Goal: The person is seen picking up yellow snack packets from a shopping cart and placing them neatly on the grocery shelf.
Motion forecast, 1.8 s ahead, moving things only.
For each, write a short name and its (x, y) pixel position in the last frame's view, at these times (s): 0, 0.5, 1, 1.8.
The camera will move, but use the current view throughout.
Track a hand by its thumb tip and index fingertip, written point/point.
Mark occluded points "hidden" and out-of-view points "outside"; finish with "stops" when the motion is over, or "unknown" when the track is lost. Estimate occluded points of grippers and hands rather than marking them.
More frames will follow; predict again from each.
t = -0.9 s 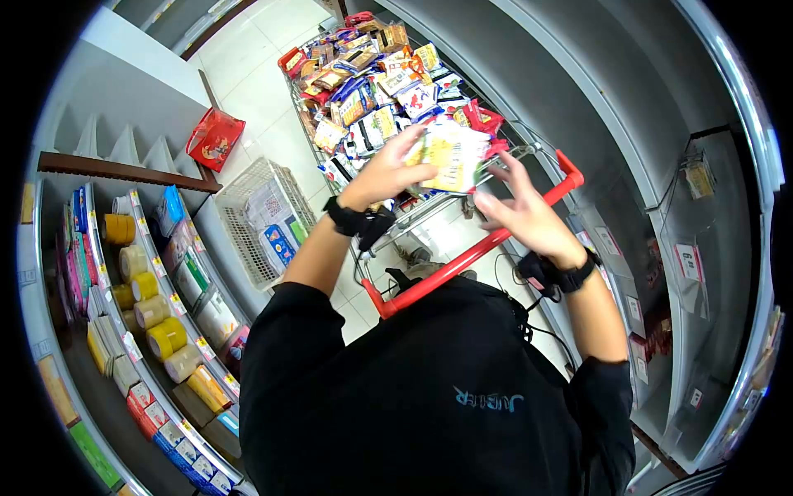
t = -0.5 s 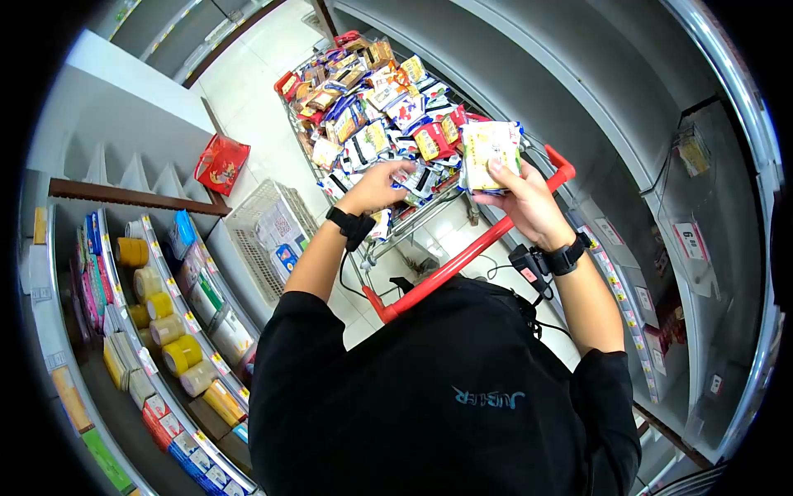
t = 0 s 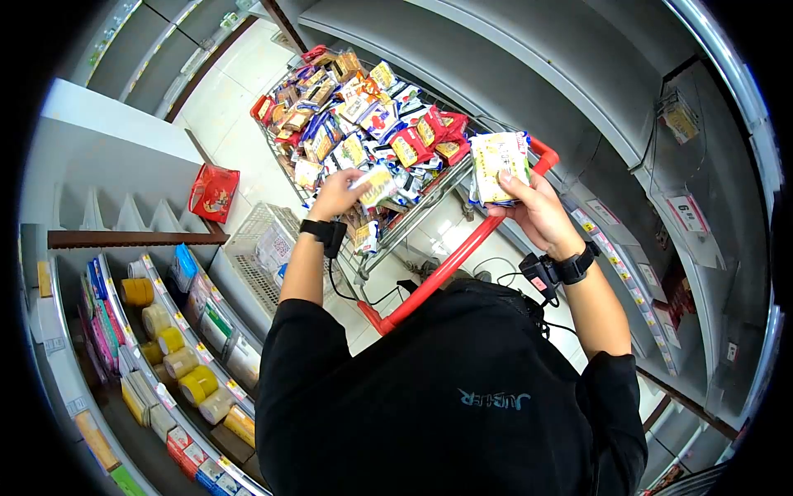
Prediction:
yellow and white snack packet: (377, 185) (402, 180) (401, 182) (385, 166)
left hand: (370, 184)/(364, 179) (404, 178)/(385, 173) (405, 183)/(387, 189) (387, 172)/(380, 170)

